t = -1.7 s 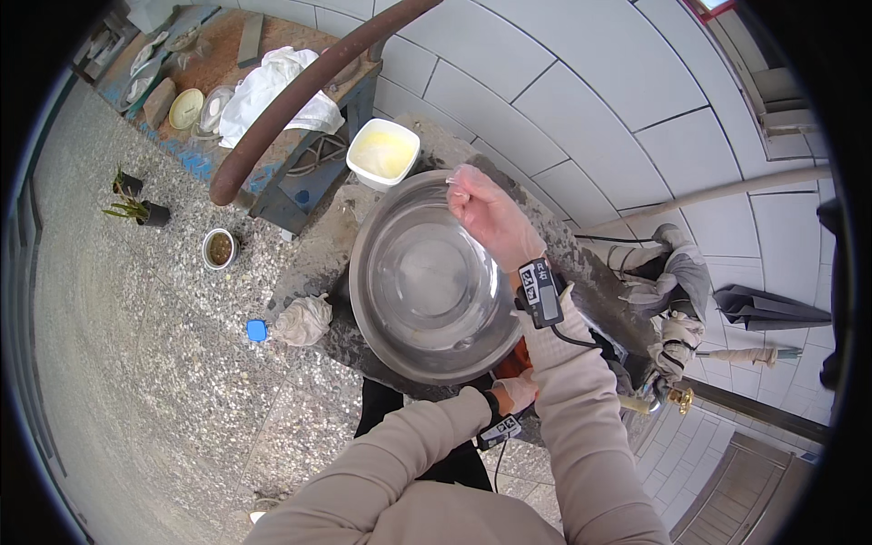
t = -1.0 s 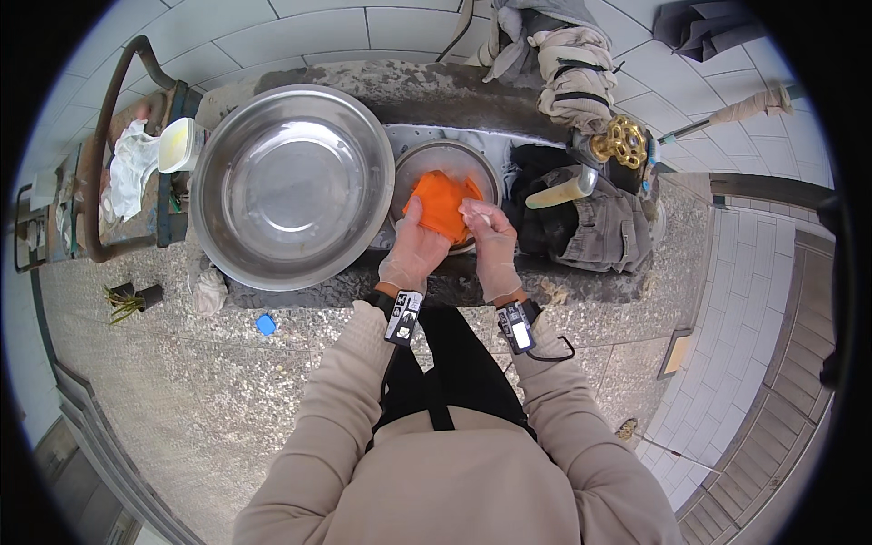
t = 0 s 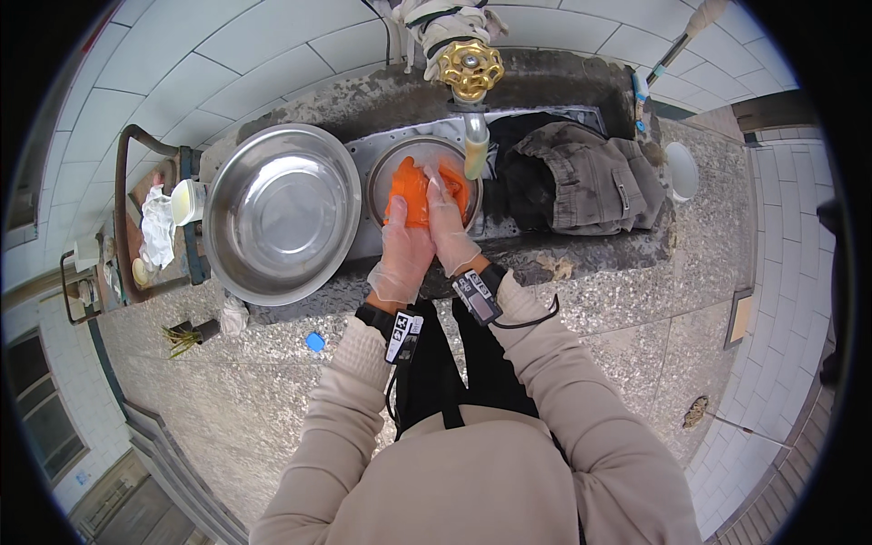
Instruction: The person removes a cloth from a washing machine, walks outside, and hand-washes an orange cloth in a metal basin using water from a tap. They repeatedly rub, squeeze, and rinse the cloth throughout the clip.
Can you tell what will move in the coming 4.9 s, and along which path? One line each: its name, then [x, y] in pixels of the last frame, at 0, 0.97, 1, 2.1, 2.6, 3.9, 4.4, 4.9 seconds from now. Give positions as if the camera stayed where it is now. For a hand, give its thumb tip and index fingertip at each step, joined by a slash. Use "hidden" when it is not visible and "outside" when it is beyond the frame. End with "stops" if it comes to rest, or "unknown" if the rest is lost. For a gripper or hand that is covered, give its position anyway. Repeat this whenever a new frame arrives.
orange cloth: [422, 192] [410, 193] [410, 193] [431, 199] [412, 190] [412, 203] [401, 194] [402, 189]
left hand: [397, 197]/[422, 180] [414, 203]/[414, 194] [413, 201]/[412, 191] [415, 195]/[424, 182] [405, 193]/[422, 187] [395, 198]/[409, 190] [407, 191]/[427, 181] [389, 189]/[432, 180]
right hand: [434, 178]/[424, 166] [400, 167]/[382, 168] [402, 166]/[384, 165] [482, 185]/[470, 176] [419, 200]/[419, 179] [431, 166]/[421, 159] [424, 171]/[418, 162] [402, 195]/[437, 166]

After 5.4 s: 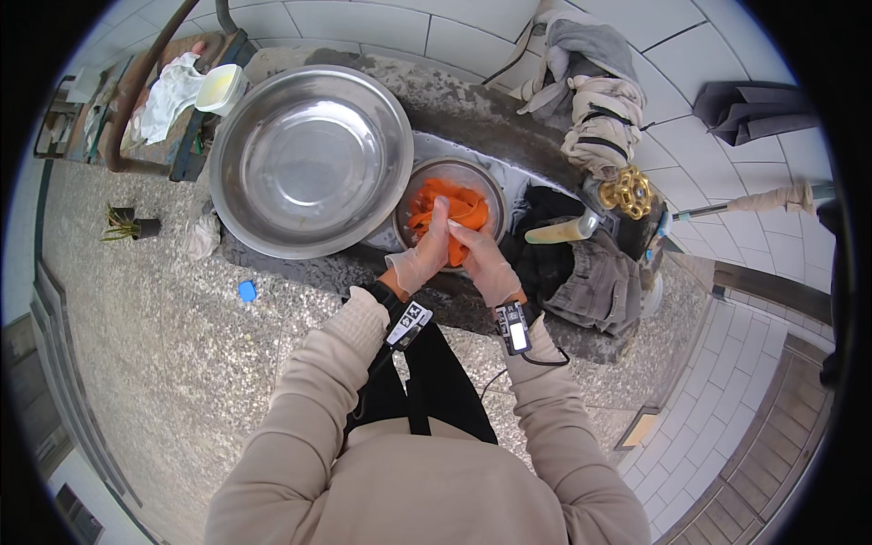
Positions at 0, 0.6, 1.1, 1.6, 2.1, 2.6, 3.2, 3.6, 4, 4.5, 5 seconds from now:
left hand: [437, 197]/[472, 202] [443, 208]/[473, 217] [466, 221]/[476, 229] [458, 199]/[483, 213] [450, 204]/[461, 213] [451, 204]/[476, 210] [445, 194]/[476, 198] [449, 198]/[472, 201] [455, 199]/[467, 200] [459, 205]/[480, 208] [451, 205]/[463, 206]
right hand: [453, 224]/[465, 201] [471, 236]/[472, 240] [489, 225]/[480, 209] [462, 211]/[474, 203] [477, 212]/[475, 200] [462, 209]/[478, 193] [450, 219]/[450, 191] [465, 199]/[473, 181] [450, 237]/[466, 194] [464, 212]/[466, 188] [477, 193]/[462, 187]

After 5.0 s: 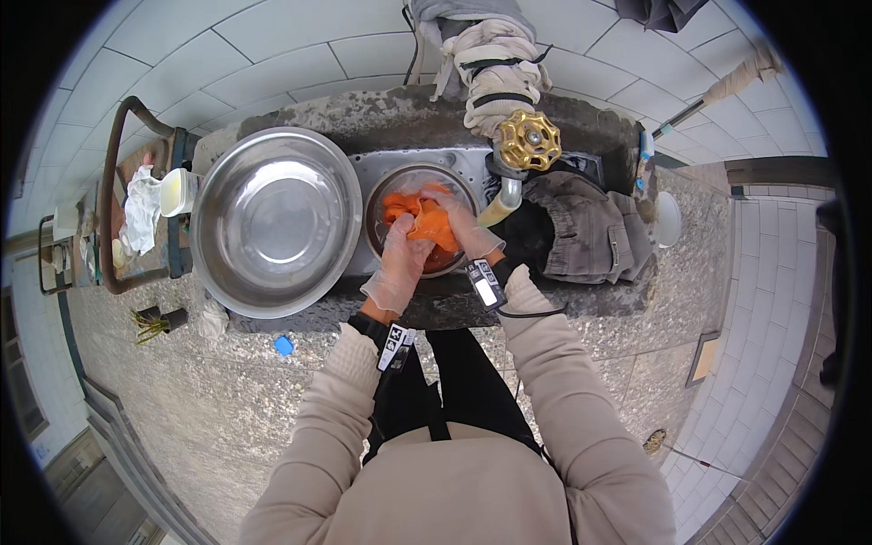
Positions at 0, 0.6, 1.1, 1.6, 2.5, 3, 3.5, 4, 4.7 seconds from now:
left hand: [408, 215]/[423, 210] [403, 200]/[419, 201] [415, 213]/[430, 209] [390, 199]/[436, 197] [409, 219]/[411, 215] [426, 233]/[423, 227] [408, 209]/[427, 211] [414, 212]/[428, 217] [403, 205]/[415, 201]
right hand: [435, 192]/[421, 191] [442, 203]/[442, 196] [427, 203]/[428, 198] [411, 228]/[409, 213] [457, 200]/[437, 200] [452, 204]/[452, 193] [408, 204]/[425, 202] [414, 200]/[426, 200] [416, 211]/[423, 211]

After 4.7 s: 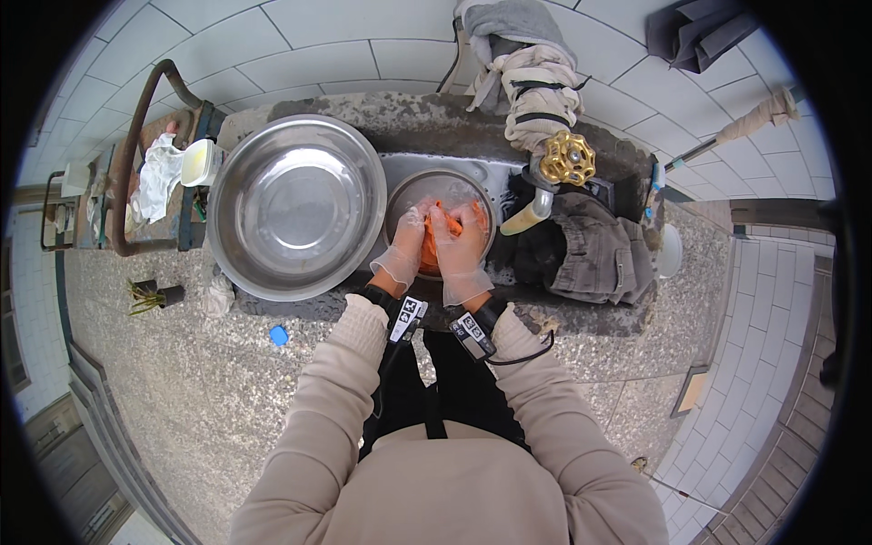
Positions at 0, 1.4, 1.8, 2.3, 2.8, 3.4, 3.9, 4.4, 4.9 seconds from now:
left hand: [425, 207]/[437, 205] [435, 213]/[447, 213] [408, 199]/[424, 197] [419, 208]/[427, 208] [436, 215]/[446, 212] [430, 209]/[434, 205] [436, 210]/[446, 215] [415, 206]/[429, 202] [405, 203]/[419, 204]
right hand: [440, 213]/[446, 214] [441, 205]/[442, 211] [447, 217]/[441, 213] [456, 210]/[455, 208] [433, 210]/[433, 219] [469, 203]/[466, 200] [434, 210]/[434, 220] [454, 207]/[452, 209] [457, 240]/[470, 228]

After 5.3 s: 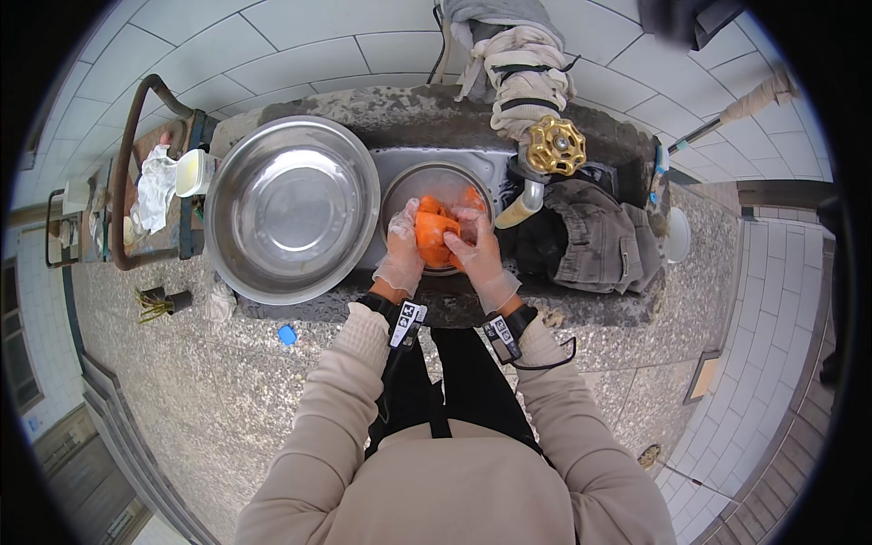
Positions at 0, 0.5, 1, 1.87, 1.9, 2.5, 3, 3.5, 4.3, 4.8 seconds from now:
orange cloth: [436, 232] [439, 229] [444, 223] [433, 240] [433, 238] [435, 229] [431, 235] [428, 232] [446, 214] [437, 234]
left hand: [411, 202]/[427, 203] [412, 201]/[429, 200] [426, 201]/[428, 206] [419, 231]/[430, 220] [416, 229]/[430, 218] [415, 225]/[427, 214] [419, 227]/[421, 214] [403, 216]/[412, 204] [423, 206]/[443, 209] [417, 198]/[437, 200]
right hand: [449, 234]/[457, 224] [444, 235]/[443, 218] [448, 235]/[450, 225] [436, 229]/[449, 210] [437, 228]/[450, 210] [432, 245]/[429, 235] [430, 239]/[434, 196] [432, 232]/[432, 211] [431, 199]/[432, 208] [454, 198]/[442, 206]

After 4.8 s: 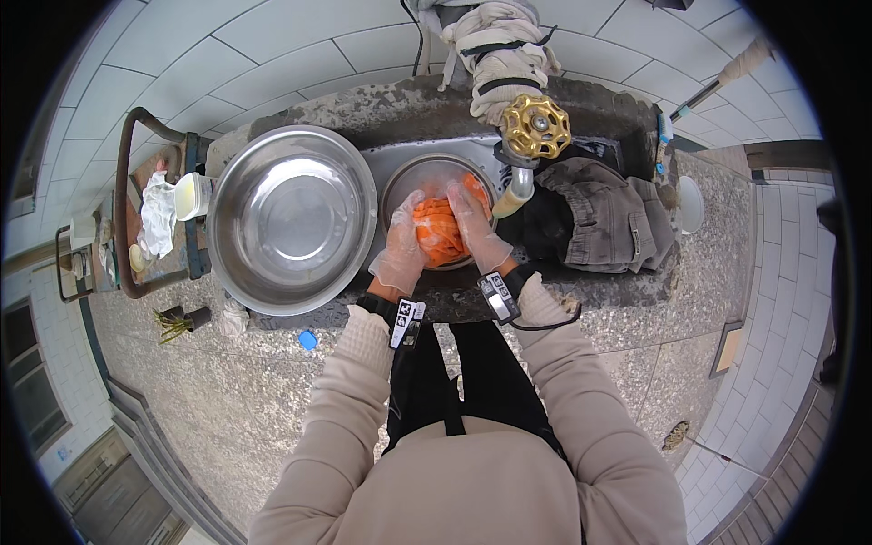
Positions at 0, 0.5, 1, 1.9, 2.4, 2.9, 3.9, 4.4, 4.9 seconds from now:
left hand: [413, 195]/[434, 194] [426, 204]/[435, 201] [418, 196]/[425, 199] [417, 187]/[436, 187] [420, 198]/[431, 198] [434, 207]/[449, 204] [388, 198]/[420, 190] [413, 217]/[434, 201] [429, 201]/[439, 198]
right hand: [452, 191]/[441, 200] [455, 196]/[439, 185] [442, 193]/[444, 189] [454, 204]/[447, 192] [451, 198]/[442, 192] [426, 201]/[434, 206] [455, 221]/[456, 213] [448, 208]/[433, 206] [427, 204]/[431, 207]

